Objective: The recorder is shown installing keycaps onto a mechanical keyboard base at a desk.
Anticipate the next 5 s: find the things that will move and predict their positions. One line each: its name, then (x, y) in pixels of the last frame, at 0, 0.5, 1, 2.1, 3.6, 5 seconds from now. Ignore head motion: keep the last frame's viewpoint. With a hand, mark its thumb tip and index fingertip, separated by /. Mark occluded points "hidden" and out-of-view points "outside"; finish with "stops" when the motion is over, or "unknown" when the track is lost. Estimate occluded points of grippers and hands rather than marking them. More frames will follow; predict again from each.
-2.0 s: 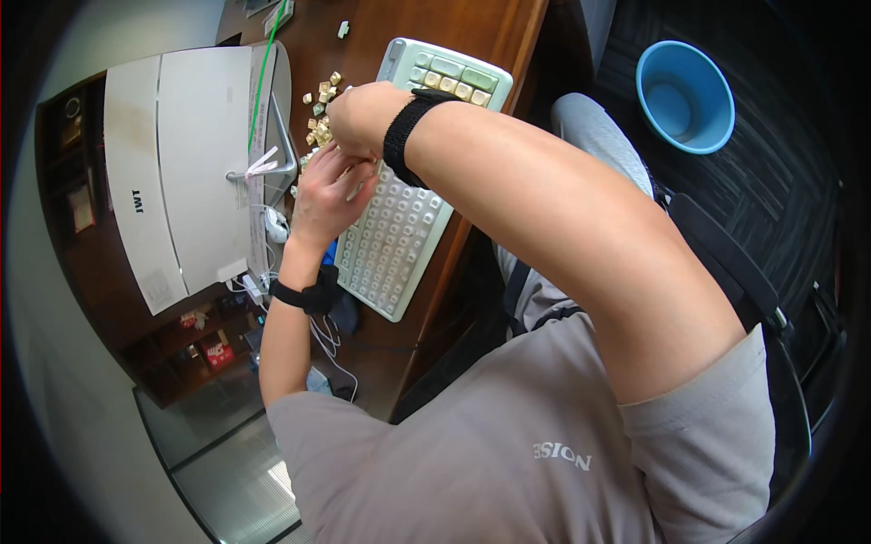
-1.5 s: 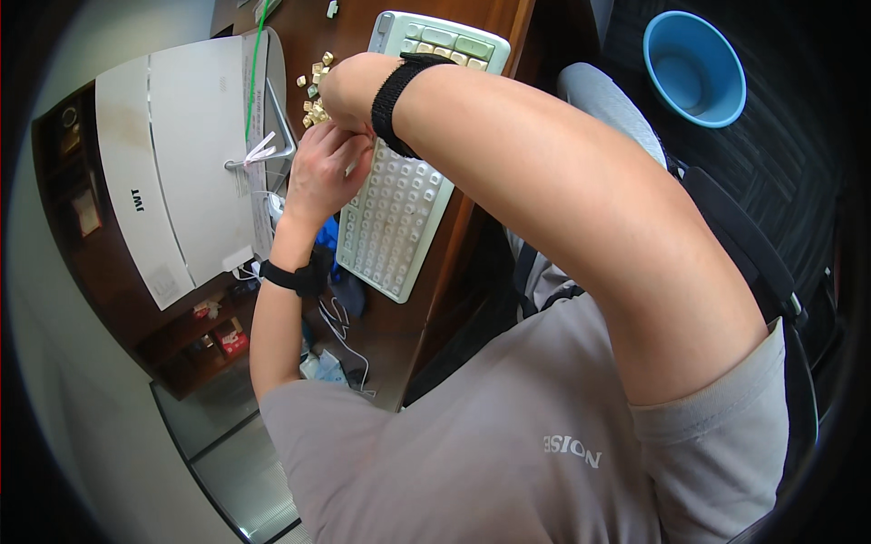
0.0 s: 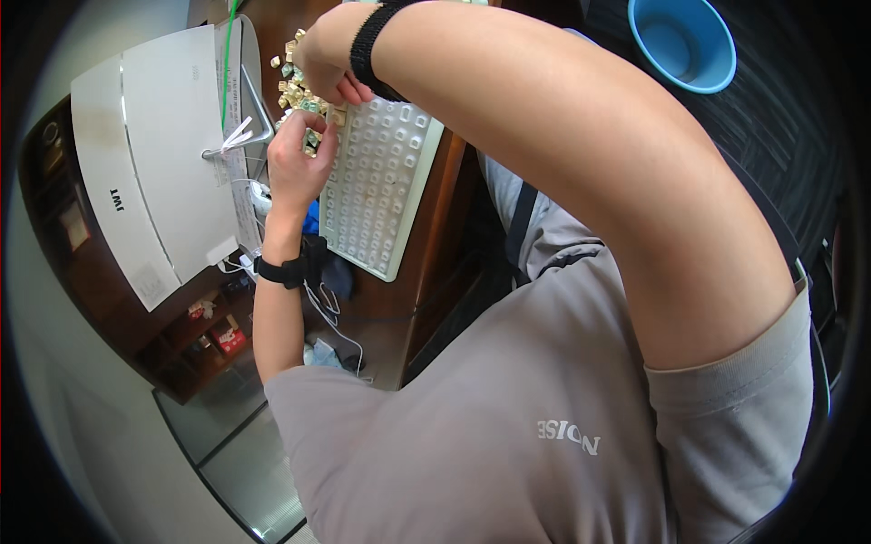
left hand: (332, 126)/(319, 127) (345, 120)/(326, 113) (348, 113)/(329, 104) (351, 118)/(341, 110) (357, 97)/(338, 105) (354, 97)/(333, 103)

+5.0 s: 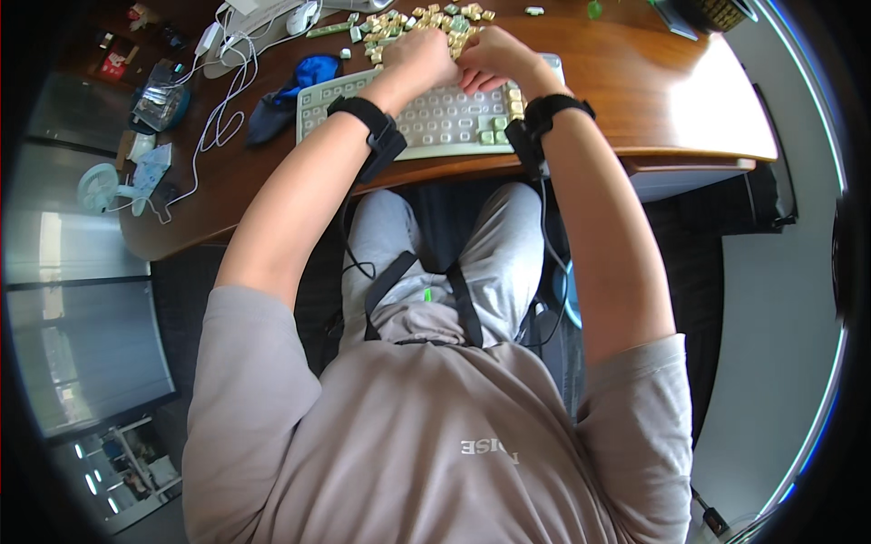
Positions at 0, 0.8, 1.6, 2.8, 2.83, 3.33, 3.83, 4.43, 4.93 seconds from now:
pale green keyboard: (430, 110) (430, 110) (430, 110) (430, 110) (429, 113) (448, 109) (488, 121) (524, 146) (517, 144)
left hand: (452, 74)/(438, 57) (456, 74)/(452, 64) (436, 71)/(441, 64) (408, 161)/(438, 71) (408, 161)/(437, 70) (404, 135)/(419, 58) (459, 134)/(443, 78) (495, 149)/(469, 113) (489, 140)/(481, 122)
right hand: (455, 64)/(459, 75) (373, 249)/(340, 236) (495, 75)/(486, 66) (500, 85)/(500, 61) (517, 83)/(518, 57) (564, 124)/(577, 128) (605, 70)/(599, 77) (592, 64)/(596, 63) (504, 105)/(503, 85)

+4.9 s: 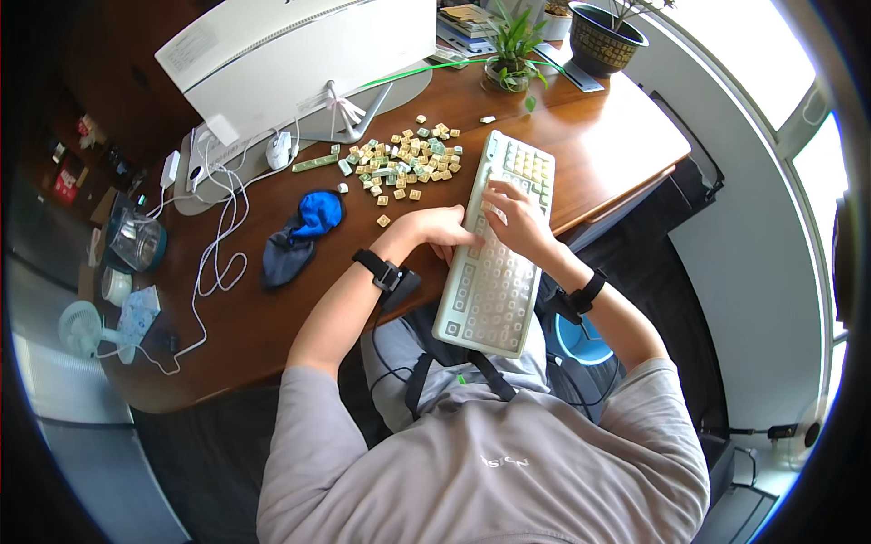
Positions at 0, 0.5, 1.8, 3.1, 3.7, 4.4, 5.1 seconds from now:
right hand: (489, 213)/(484, 196) (486, 213)/(484, 204) (486, 208)/(495, 208) (489, 200)/(489, 192) (558, 224)/(557, 240) (494, 217)/(487, 205) (489, 215)/(484, 210)

